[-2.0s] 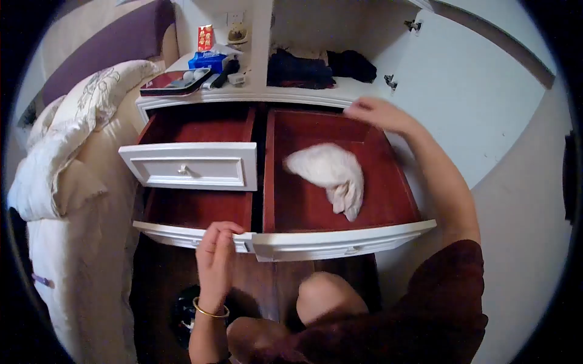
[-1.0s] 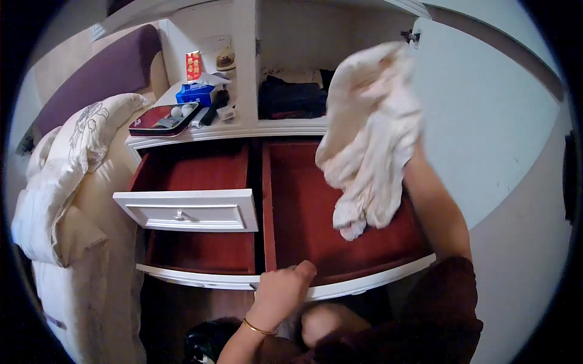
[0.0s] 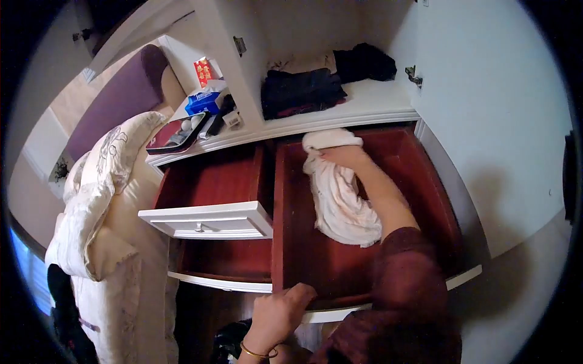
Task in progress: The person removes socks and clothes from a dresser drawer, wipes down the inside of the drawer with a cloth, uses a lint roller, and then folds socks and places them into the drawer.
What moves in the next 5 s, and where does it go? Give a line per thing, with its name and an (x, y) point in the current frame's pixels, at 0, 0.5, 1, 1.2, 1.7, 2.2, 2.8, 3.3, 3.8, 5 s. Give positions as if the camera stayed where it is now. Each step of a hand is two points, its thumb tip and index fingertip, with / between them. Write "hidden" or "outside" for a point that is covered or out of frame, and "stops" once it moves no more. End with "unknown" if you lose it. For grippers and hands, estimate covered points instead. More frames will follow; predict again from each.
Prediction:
white cloth: (335, 193) (374, 191) (392, 217) (396, 244) (402, 218) (384, 199) (359, 179) (316, 224) (313, 235) (331, 213)
left hand: (306, 298)/(311, 293) (307, 295)/(309, 293) (305, 298)/(305, 296) (305, 298)/(305, 296) (309, 296)/(309, 295) (307, 297)/(312, 294) (308, 301)/(307, 298) (295, 294)/(299, 291) (282, 294)/(289, 292) (301, 296)/(303, 292)
right hand: (320, 154)/(318, 143) (405, 149)/(401, 125) (440, 226)/(452, 211) (446, 266)/(459, 253) (423, 183)/(427, 165) (389, 139)/(390, 140) (291, 164)/(280, 150) (296, 273)/(288, 272) (368, 168)/(329, 164) (301, 180)/(300, 175)

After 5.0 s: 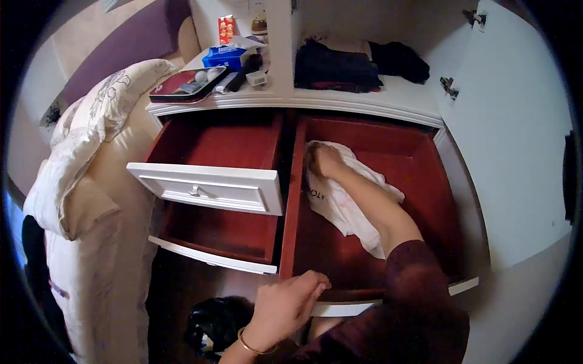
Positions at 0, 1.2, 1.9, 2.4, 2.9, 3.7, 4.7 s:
white cloth: (339, 200) (387, 210) (387, 215) (385, 236) (331, 212) (345, 161) (326, 177)
right hand: (313, 159)/(312, 154) (412, 191)/(412, 177) (418, 194)/(416, 181) (411, 271)/(415, 266) (311, 233)/(308, 236) (341, 173)/(345, 153) (333, 171)/(326, 162)

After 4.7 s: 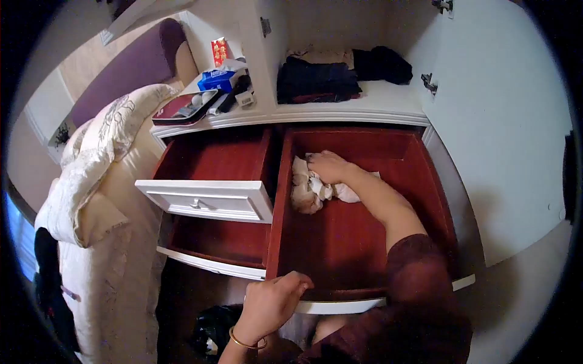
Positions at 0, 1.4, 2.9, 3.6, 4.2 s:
white cloth: (315, 185) (331, 215) (331, 199) (326, 198) (361, 197)
right hand: (322, 179)/(314, 171) (350, 205)/(335, 206) (303, 167)/(304, 169) (302, 135)/(302, 127) (417, 178)/(420, 172)

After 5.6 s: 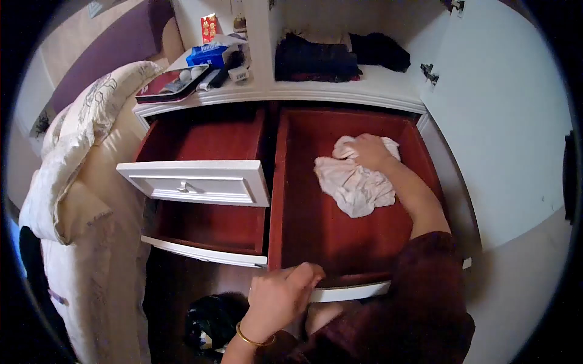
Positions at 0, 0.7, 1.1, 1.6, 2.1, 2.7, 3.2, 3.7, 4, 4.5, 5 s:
white cloth: (355, 178) (347, 223) (314, 204) (315, 227) (320, 194) (387, 185) (311, 216) (316, 167) (327, 171) (385, 205) (309, 222)
right hand: (356, 159)/(349, 145) (355, 251)/(355, 232) (321, 197)/(314, 172) (332, 261)/(317, 246) (310, 188)/(307, 178) (386, 185)/(400, 169) (309, 254)/(316, 234) (303, 168)/(303, 135) (326, 185)/(312, 151) (379, 211)/(398, 176) (309, 248)/(291, 217)

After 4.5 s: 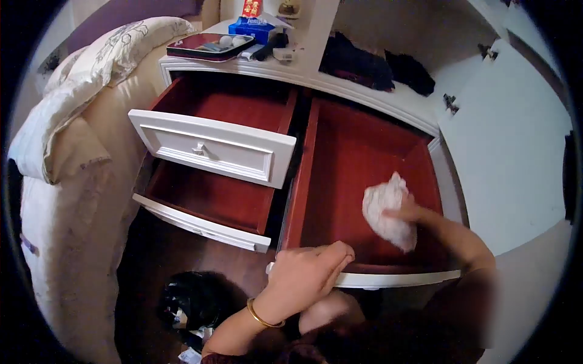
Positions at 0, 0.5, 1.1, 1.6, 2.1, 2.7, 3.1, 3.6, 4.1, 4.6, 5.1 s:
white cloth: (387, 211) (323, 210) (372, 156) (359, 229) (335, 176) (374, 156) (393, 205) (327, 196) (422, 160) (350, 219) (225, 299)
large white drawer with red interior: (369, 196) (369, 196) (369, 196) (369, 196) (369, 196) (369, 196) (371, 194) (380, 203) (273, 235) stops
left hand: (347, 259)/(346, 257) (342, 253)/(341, 252) (346, 234)/(348, 233) (349, 268)/(349, 267) (354, 248)/(352, 248) (347, 232)/(350, 232) (346, 219)/(349, 220) (343, 222)/(349, 221) (327, 170)/(335, 168) (238, 257)/(253, 264) (166, 314)/(167, 311)
right hand: (383, 215)/(403, 187) (318, 236)/(307, 202) (361, 160)/(366, 130) (366, 251)/(363, 213) (326, 187)/(315, 162) (369, 162)/(365, 144) (385, 209)/(400, 178) (315, 182)/(305, 197) (410, 154)/(402, 131) (349, 221)/(325, 210) (236, 280)/(227, 287)

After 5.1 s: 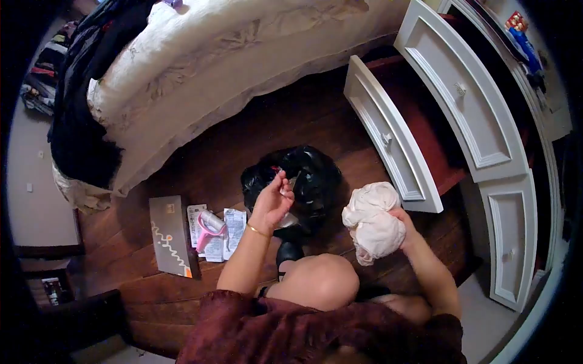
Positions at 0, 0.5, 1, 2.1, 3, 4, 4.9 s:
white cloth: (373, 221) (363, 223) (359, 222) (319, 198) (299, 213) stops
large white drawer with red interior: (512, 238) (512, 238) (512, 238) (512, 238) (512, 238) (512, 238) (545, 257)
small white drawer with red interior: (401, 132) (401, 132) (401, 132) (401, 132) (401, 132) (401, 132) (413, 126)
black trash bag: (293, 191) (293, 191) (293, 191) (239, 174) hidden hidden hidden
left hand: (278, 175)/(284, 173) (257, 172)/(271, 171) (258, 200)/(219, 190) (174, 138)/(180, 145) (235, 184)/(223, 150) (415, 234)/(435, 217) (443, 197)/(453, 175)
right hand: (391, 213)/(367, 208) (378, 209)/(358, 209) (370, 213)/(355, 211) (325, 189)/(310, 190) (347, 230)/(347, 219) (451, 259)/(450, 258) (534, 253)/(541, 251)

